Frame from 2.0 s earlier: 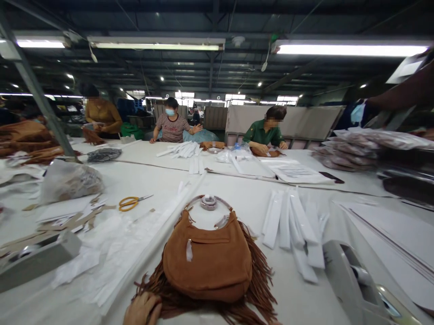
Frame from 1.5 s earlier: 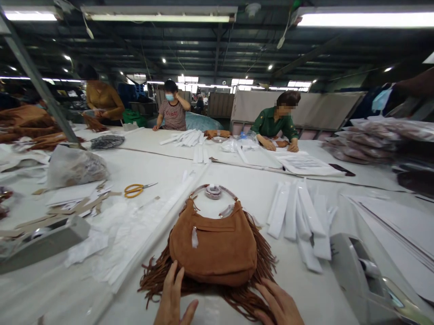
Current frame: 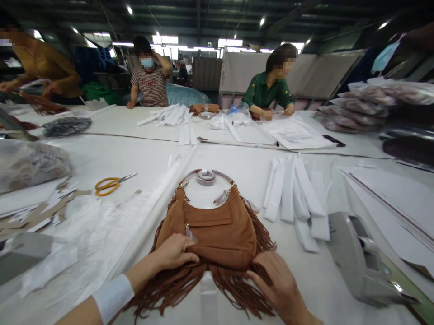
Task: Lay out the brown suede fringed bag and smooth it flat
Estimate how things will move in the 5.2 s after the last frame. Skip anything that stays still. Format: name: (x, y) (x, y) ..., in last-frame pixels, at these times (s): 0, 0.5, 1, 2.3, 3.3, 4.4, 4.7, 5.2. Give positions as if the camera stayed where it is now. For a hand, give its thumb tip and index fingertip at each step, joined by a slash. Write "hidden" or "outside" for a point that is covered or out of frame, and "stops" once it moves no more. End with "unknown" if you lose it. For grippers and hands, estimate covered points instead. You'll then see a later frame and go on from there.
right hand: (246, 275)/(248, 264) (266, 300)/(255, 292) (244, 281)/(237, 259) (258, 247)/(257, 263) (245, 237)/(245, 247) (247, 226)/(251, 227) (246, 225)/(250, 227) (246, 226)/(248, 231)

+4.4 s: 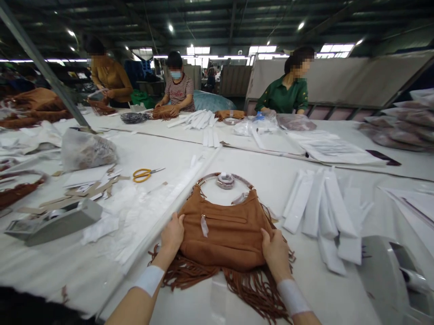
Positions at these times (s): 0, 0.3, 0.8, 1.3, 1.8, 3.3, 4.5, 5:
left hand: (182, 216)/(177, 220) (181, 216)/(177, 221) (188, 218)/(179, 220) (184, 218)/(177, 221) (184, 216)/(177, 216) (224, 265)/(221, 253) (216, 268)/(221, 269) (227, 267)/(220, 264)
right hand: (264, 230)/(268, 233) (262, 229)/(267, 233) (262, 230)/(265, 236) (261, 232)/(265, 235) (261, 228)/(266, 232) (228, 264)/(230, 258) (235, 280)/(230, 273) (239, 265)/(232, 262)

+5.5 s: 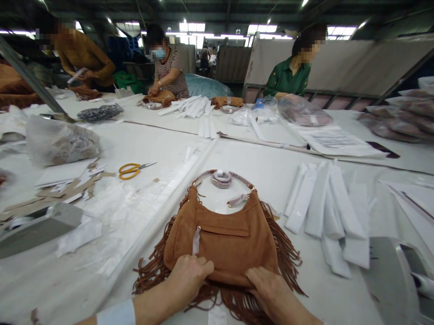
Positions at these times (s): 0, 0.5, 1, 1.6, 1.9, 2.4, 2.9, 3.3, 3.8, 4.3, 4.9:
left hand: (202, 276)/(207, 275) (190, 279)/(193, 277) (201, 269)/(192, 262) (204, 259)/(190, 265) (203, 259)/(190, 264) (217, 294)/(217, 267) (225, 277)/(217, 277) (227, 270)/(215, 265) (204, 259)/(193, 258) (202, 257)/(210, 246) (200, 260)/(217, 253)
right hand: (256, 285)/(249, 285) (257, 283)/(251, 286) (240, 267)/(249, 269) (237, 258)/(243, 266) (237, 277)/(241, 256) (238, 280)/(245, 277) (236, 282)/(235, 281) (237, 268)/(245, 272) (236, 258)/(243, 266) (235, 255)/(240, 256) (244, 247)/(235, 246)

